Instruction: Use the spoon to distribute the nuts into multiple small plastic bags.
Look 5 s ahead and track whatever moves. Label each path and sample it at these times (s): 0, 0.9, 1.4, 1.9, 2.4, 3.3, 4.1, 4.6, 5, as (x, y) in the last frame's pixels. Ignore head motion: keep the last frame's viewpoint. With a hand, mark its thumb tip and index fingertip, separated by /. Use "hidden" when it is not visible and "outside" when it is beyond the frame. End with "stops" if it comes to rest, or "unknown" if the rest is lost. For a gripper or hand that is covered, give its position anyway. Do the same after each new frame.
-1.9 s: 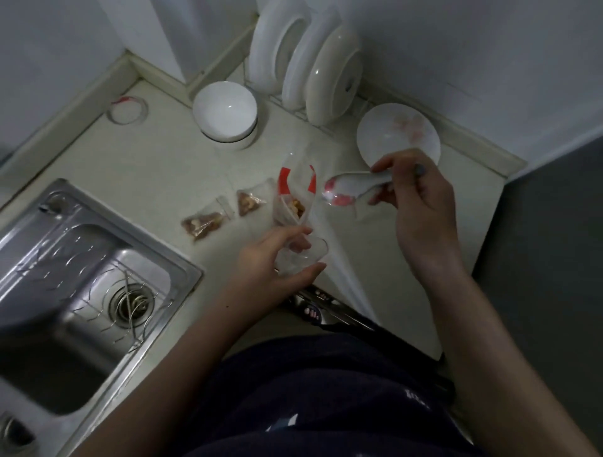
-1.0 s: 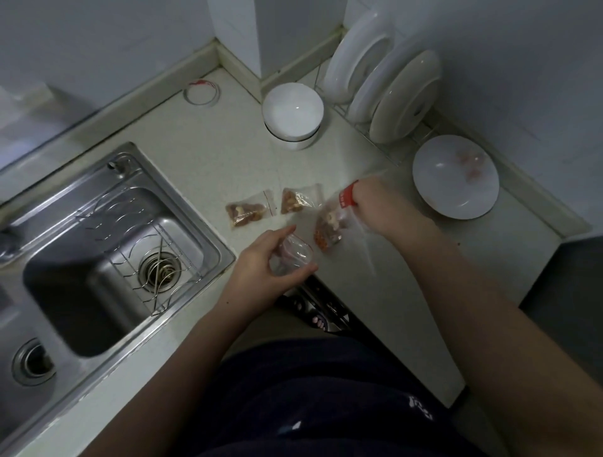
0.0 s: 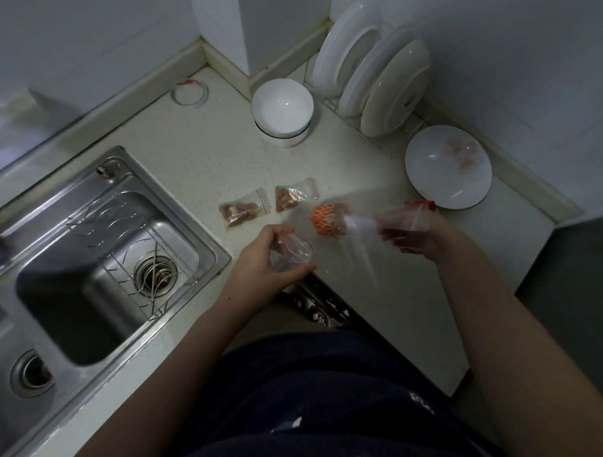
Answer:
white ceramic spoon with red pattern: (363, 223) (410, 239) (407, 221) (412, 218) (405, 225) (379, 223) (371, 231) (376, 232) (380, 235)
large clear nut bag with red print: (369, 221) (395, 244) (386, 233) (381, 230) (378, 233) (378, 233) (368, 232) (383, 229) (385, 232)
small clear zip bag: (292, 251) (318, 254) (316, 252) (328, 245) (338, 241) (341, 238) (324, 234) (318, 232) (325, 233)
left hand: (313, 267)/(293, 231) (338, 274)/(324, 235) (335, 273)/(321, 234) (350, 264)/(337, 222) (364, 259)/(350, 210) (363, 245)/(352, 223) (340, 245)/(332, 222) (337, 243)/(327, 221) (345, 246)/(337, 223)
right hand: (374, 220)/(378, 224) (433, 234)/(429, 235) (434, 210)/(427, 220) (449, 207)/(436, 219) (444, 215)/(425, 226) (412, 219)/(395, 213) (395, 223)/(388, 227) (392, 229)/(394, 230) (418, 223)/(402, 235)

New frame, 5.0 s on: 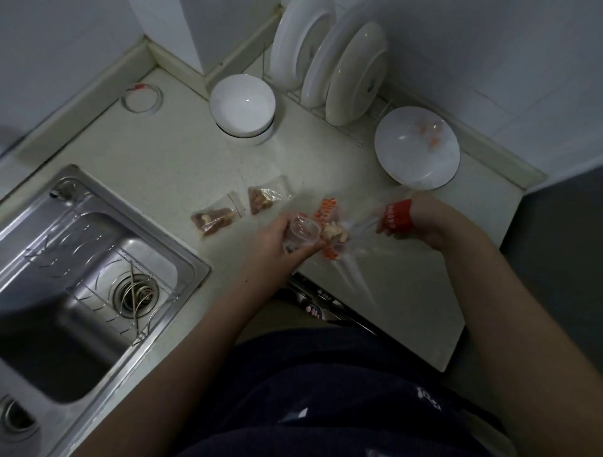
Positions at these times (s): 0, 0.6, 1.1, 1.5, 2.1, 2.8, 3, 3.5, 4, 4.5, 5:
white ceramic spoon with red pattern: (358, 226) (387, 208) (384, 203) (384, 203) (370, 206) (370, 183) (355, 189) (345, 209) (339, 222) (362, 238) (382, 227)
large clear nut bag with red print: (363, 222) (364, 212) (352, 207) (350, 209) (333, 209) (333, 209) (333, 209) (322, 219) (344, 214) (372, 238) (384, 230)
small clear zip bag: (301, 233) (318, 236) (317, 237) (320, 231) (316, 227) (302, 225) (293, 227) (279, 230) (280, 231) (305, 240) (334, 244)
left hand: (323, 244)/(312, 222) (337, 248)/(324, 227) (337, 248)/(322, 223) (341, 245)/(327, 220) (338, 239)/(327, 214) (321, 237)/(311, 213) (314, 239)/(304, 217) (302, 241)/(289, 220) (303, 241)/(290, 221) (322, 254)/(313, 232) (350, 258)/(346, 228)
right hand: (394, 210)/(379, 224) (411, 199)/(404, 210) (420, 194)/(407, 202) (422, 192)/(405, 200) (409, 195)/(393, 202) (411, 169)/(392, 180) (377, 179)/(371, 180) (343, 206)/(340, 219) (346, 214)/(351, 218) (373, 234)/(383, 241) (393, 223)/(395, 235)

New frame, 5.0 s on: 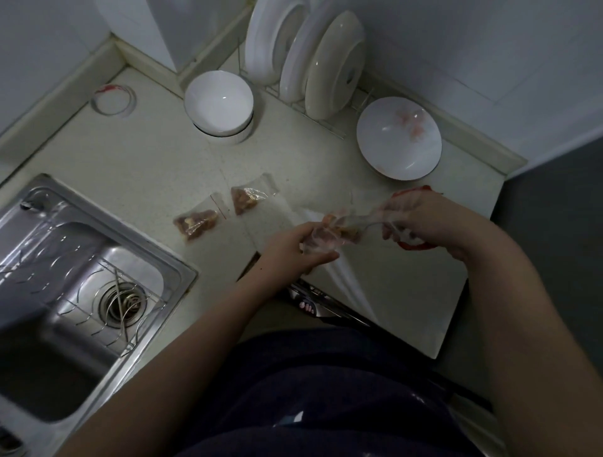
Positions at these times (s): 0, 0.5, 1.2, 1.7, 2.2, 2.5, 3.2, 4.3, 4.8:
white ceramic spoon with red pattern: (367, 221) (382, 215) (377, 195) (339, 203) (357, 182) (367, 194) (335, 220) (375, 233) (394, 208)
large clear nut bag with red print: (369, 224) (371, 224) (342, 224) (342, 224) (342, 224) (342, 224) (335, 220) (358, 234) (342, 226)
small clear zip bag: (320, 241) (322, 243) (313, 229) (303, 225) (301, 220) (295, 222) (278, 223) (293, 233) (297, 236)
left hand: (337, 254)/(332, 224) (337, 254)/(328, 226) (331, 243)/(320, 211) (325, 236)/(312, 210) (322, 232)/(311, 204) (314, 235)/(301, 199) (300, 234)/(287, 217) (313, 246)/(298, 222) (318, 250)/(305, 227)
right hand: (377, 216)/(380, 229) (409, 201)/(401, 216) (416, 182)/(398, 188) (370, 183)/(361, 210) (396, 164)/(380, 171) (385, 179)/(381, 184) (345, 226)/(350, 220) (406, 226)/(399, 228) (427, 195)/(414, 200)

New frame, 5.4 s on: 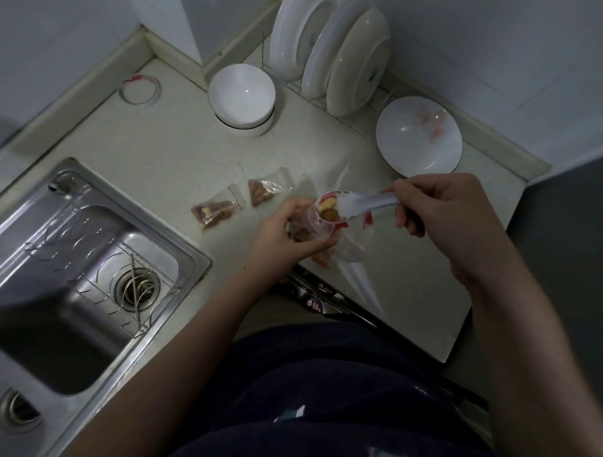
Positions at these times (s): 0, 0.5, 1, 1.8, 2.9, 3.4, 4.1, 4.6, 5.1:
white ceramic spoon with red pattern: (358, 203) (343, 192) (353, 208) (341, 231) (405, 238) (395, 240) (420, 255) (438, 244) (445, 225)
large clear nut bag with red print: (343, 231) (343, 231) (343, 231) (340, 226) (408, 233) (407, 238) (433, 255) (419, 246) (409, 224)
small clear zip bag: (308, 224) (308, 220) (296, 220) (283, 223) (307, 225) (340, 245) (356, 260) (343, 253) (350, 233)
left hand: (332, 239)/(319, 210) (330, 234)/(315, 207) (316, 233)/(303, 213) (302, 236)/(289, 217) (324, 239)/(310, 215) (357, 253)/(349, 239) (372, 253)/(358, 260) (358, 244)/(348, 257) (364, 245)/(363, 222)
right hand: (398, 182)/(378, 195) (378, 185)/(366, 178) (370, 201)/(364, 205) (356, 229)/(354, 223) (424, 231)/(424, 234) (413, 228)/(404, 236) (441, 247)/(429, 248) (462, 238)/(443, 238) (480, 219)/(458, 221)

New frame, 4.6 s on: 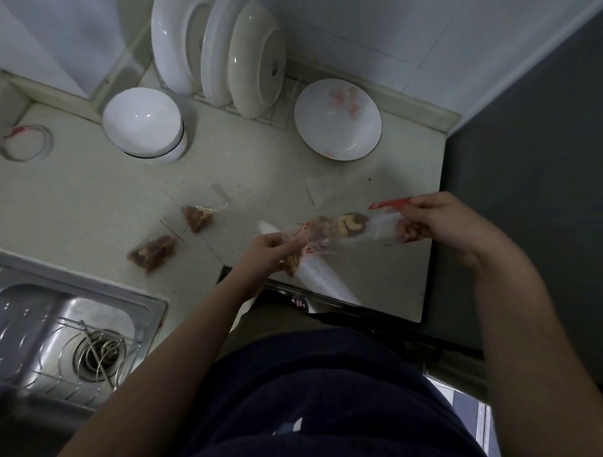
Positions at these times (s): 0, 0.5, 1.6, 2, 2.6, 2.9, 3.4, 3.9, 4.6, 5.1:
white ceramic spoon with red pattern: (377, 220) (377, 201) (327, 206) (295, 212) (346, 196) (324, 214) (324, 219) (320, 222) (383, 194) (377, 179)
large clear nut bag with red print: (358, 229) (340, 212) (310, 234) (310, 234) (310, 234) (313, 225) (324, 219) (321, 218) (347, 210) (321, 218)
small clear zip bag: (295, 253) (292, 233) (269, 235) (251, 244) (244, 251) (245, 249) (243, 244) (266, 247) (291, 244) (298, 229)
left hand: (306, 241)/(302, 256) (310, 241)/(304, 219) (303, 236)/(282, 208) (292, 238)/(273, 218) (278, 249)/(263, 233) (276, 251)/(261, 234) (273, 249)/(258, 233) (291, 251)/(280, 239) (312, 248)/(303, 235) (319, 236)/(307, 214)
right hand: (396, 208)/(379, 213) (404, 187)/(387, 195) (364, 185)/(344, 206) (318, 199)/(321, 220) (360, 174)/(367, 189) (332, 209)/(338, 207) (338, 215)/(344, 222) (338, 207)/(339, 212) (410, 176)/(399, 184) (415, 163)/(400, 169)

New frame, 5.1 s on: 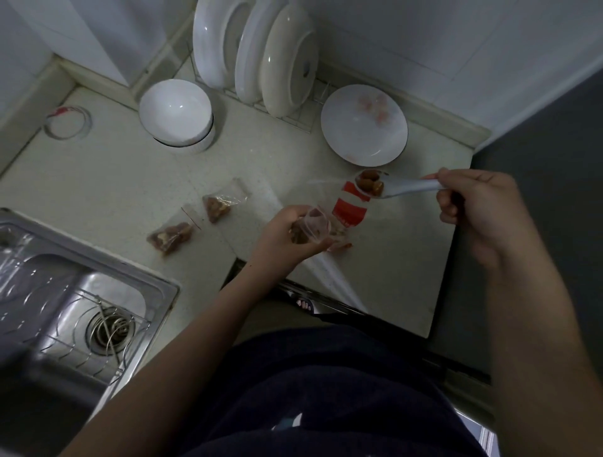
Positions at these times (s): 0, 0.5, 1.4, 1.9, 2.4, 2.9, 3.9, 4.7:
white ceramic spoon with red pattern: (398, 187) (341, 196) (360, 177) (432, 158) (457, 201) (477, 171) (332, 183) (316, 196)
small clear zip bag: (314, 227) (298, 222) (223, 223) (231, 225) (239, 227) (248, 229) hidden hidden
small clear zip bag: hidden hidden hidden hidden (334, 192) (346, 128) (283, 184) (274, 204)
left hand: (334, 238)/(323, 214) (323, 229)/(309, 207) (256, 232)/(243, 216) (278, 187)/(274, 186) (338, 202)/(335, 200) (327, 132)/(334, 123) (278, 161)/(280, 193) (264, 198)/(268, 216)
right hand: (438, 174)/(422, 179) (377, 173)/(363, 199) (406, 169)/(385, 174) (476, 170)/(453, 167) (493, 222)/(477, 213) (536, 150)/(508, 160) (281, 189)/(293, 205) (276, 196)/(276, 208)

